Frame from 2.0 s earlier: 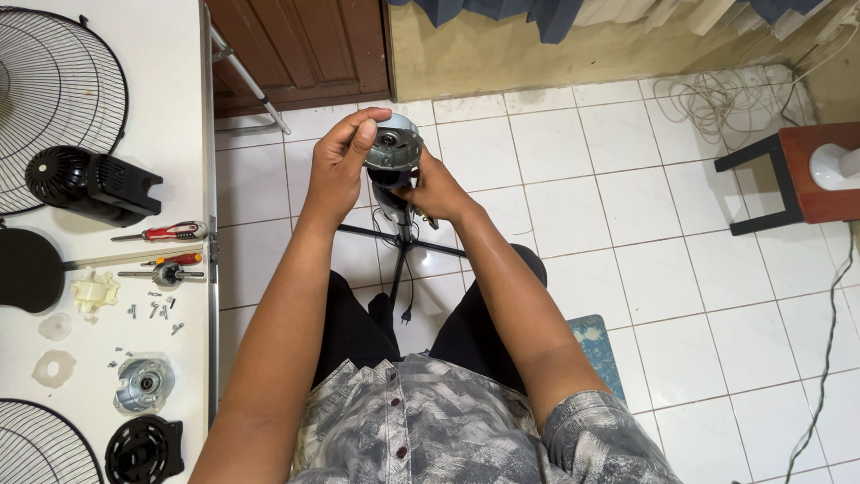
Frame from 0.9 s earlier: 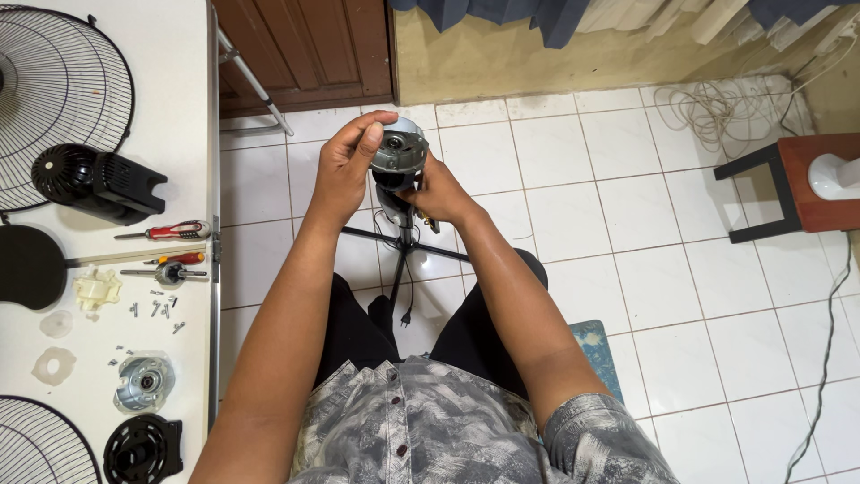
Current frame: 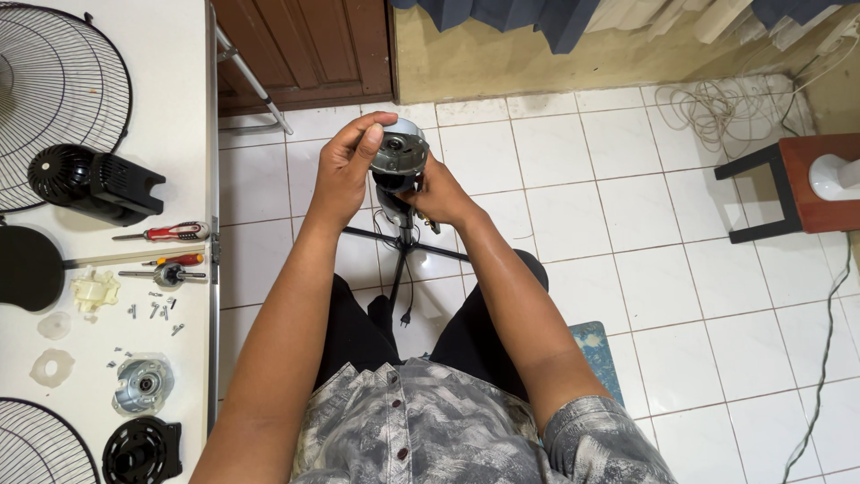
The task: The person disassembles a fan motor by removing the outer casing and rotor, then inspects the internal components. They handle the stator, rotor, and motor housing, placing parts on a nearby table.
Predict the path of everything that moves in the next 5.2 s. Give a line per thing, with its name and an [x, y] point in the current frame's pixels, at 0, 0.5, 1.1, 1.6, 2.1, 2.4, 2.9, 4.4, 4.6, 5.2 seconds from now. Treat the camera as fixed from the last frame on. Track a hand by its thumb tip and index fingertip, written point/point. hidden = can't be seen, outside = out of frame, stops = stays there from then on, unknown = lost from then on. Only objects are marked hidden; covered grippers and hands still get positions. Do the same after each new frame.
right hand: [396, 194]/[398, 150] [395, 196]/[398, 156] [394, 193]/[403, 147] [373, 196]/[395, 145] [372, 200]/[396, 139] [371, 203]/[393, 141] [372, 192]/[391, 143] [367, 200]/[390, 150] stops

